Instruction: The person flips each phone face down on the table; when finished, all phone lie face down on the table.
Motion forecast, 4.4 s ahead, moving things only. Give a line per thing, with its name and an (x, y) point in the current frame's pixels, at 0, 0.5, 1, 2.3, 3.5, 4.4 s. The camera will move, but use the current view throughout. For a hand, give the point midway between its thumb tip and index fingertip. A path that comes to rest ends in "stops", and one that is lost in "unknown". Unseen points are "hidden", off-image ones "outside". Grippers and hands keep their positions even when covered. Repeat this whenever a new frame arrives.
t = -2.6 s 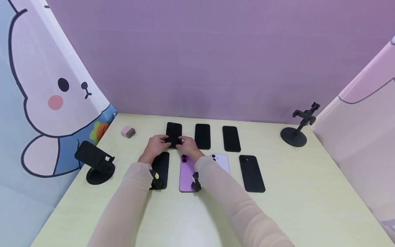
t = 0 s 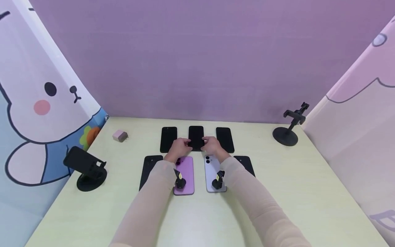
left hand: (190, 144) (191, 144) (194, 143) (197, 134) (190, 142) (191, 141)

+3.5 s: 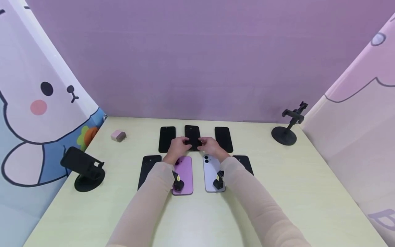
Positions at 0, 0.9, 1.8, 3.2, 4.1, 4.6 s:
left hand: (189, 142) (190, 140) (219, 144) (223, 143) (226, 138) (226, 136)
right hand: (197, 143) (203, 140) (227, 144) (229, 138) (229, 136) (227, 138)

